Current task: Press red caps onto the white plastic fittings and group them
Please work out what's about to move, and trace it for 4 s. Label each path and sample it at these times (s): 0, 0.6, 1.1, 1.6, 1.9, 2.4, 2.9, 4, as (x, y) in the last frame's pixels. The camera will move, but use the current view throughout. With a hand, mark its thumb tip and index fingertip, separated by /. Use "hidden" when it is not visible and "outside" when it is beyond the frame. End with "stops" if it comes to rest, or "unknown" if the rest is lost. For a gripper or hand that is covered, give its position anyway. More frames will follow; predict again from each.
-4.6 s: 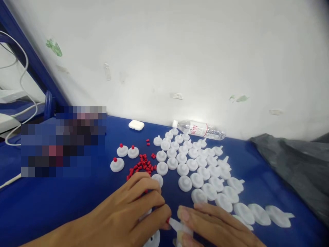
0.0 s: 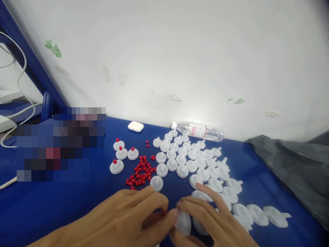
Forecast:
white plastic fitting: (182, 223) hidden hidden (143, 142) (131, 133) (132, 139) (133, 144) (133, 144)
white plastic fitting: (196, 181) (196, 181) (196, 181) (196, 181) (196, 181) (184, 188) (185, 189) (185, 204)
small red cap: hidden hidden hidden (135, 143) (131, 141) (126, 138) (133, 139) (133, 139)

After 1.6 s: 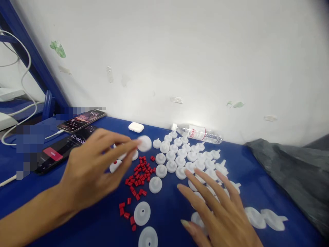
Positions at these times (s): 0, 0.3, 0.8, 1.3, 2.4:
white plastic fitting: (144, 143) (132, 134) (132, 140) (134, 145) (134, 145)
white plastic fitting: (195, 183) (195, 183) (183, 190) (184, 191) (184, 206)
small red cap: (137, 144) (132, 141) (127, 138) (134, 140) (134, 140)
left hand: (127, 145)/(137, 139) (124, 137)/(131, 132) (125, 138)/(131, 136) (128, 141)/(135, 138) (151, 190)/(157, 189)
right hand: (187, 211)/(178, 189) (186, 207)/(181, 179) (183, 216)/(177, 190) (182, 212)/(177, 189) (192, 213)/(172, 211)

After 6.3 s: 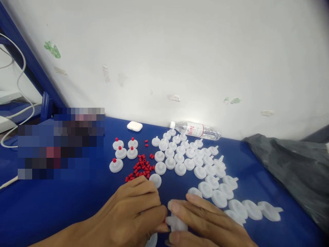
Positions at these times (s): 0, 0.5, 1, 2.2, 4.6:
white plastic fitting: (177, 224) (136, 164) hidden hidden hidden
white plastic fitting: (180, 169) (180, 169) (178, 175) (179, 178) (166, 191)
left hand: (166, 218)/(154, 231) (136, 157)/(140, 163) (131, 154)/(133, 160) (137, 165)/(138, 168) (149, 184)/(163, 181)

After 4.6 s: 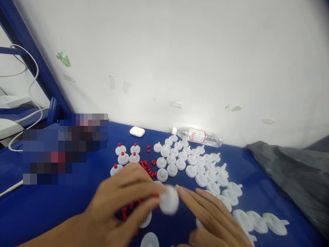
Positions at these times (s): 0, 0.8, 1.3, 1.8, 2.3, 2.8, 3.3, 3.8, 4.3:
white plastic fitting: (169, 200) (123, 161) stops
white plastic fitting: (180, 164) (179, 164) (189, 179) (182, 195) (182, 197) (174, 204) (175, 205) (177, 217) (175, 216)
small red cap: (156, 196) (122, 157) stops
small red cap: hidden hidden hidden hidden hidden (159, 201) (161, 199) (162, 212) (162, 208)
left hand: (153, 192)/(166, 189) (126, 143)/(125, 137) (123, 142)/(123, 137) (142, 178)/(145, 187) (146, 182)/(150, 188) (156, 198)/(157, 207) (156, 200)/(159, 207) (158, 210)/(161, 213) (158, 206)/(172, 205)
right hand: (182, 234)/(181, 231) (187, 178)/(178, 164) (193, 189)/(187, 177) (189, 202)/(179, 197) (191, 204)/(179, 200) (180, 212)/(177, 211) (181, 215)/(178, 214) (174, 231)/(169, 222) (178, 227)/(170, 218)

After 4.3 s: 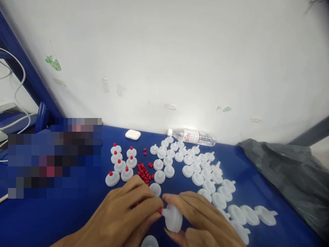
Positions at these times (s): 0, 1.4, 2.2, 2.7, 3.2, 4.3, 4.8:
white plastic fitting: (173, 218) hidden (124, 149) stops
white plastic fitting: (155, 190) (159, 192) (163, 192) (168, 206) (169, 208) (171, 224) (168, 220)
small red cap: (160, 211) (123, 144) stops
left hand: (156, 208)/(169, 207) (137, 174)/(144, 179) (147, 185)/(154, 189) (154, 199)/(162, 200) (157, 210)/(163, 210) (159, 229)/(163, 231) (160, 229)/(167, 227)
right hand: (176, 228)/(169, 219) (160, 223)/(156, 194) (159, 221)/(156, 195) (171, 214)/(160, 211) (174, 215)/(160, 214) unknown

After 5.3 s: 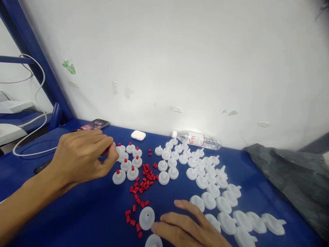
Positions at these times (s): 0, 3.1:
white plastic fitting: (154, 242) (175, 213)
right hand: (167, 236)/(155, 236) (179, 215)/(166, 206)

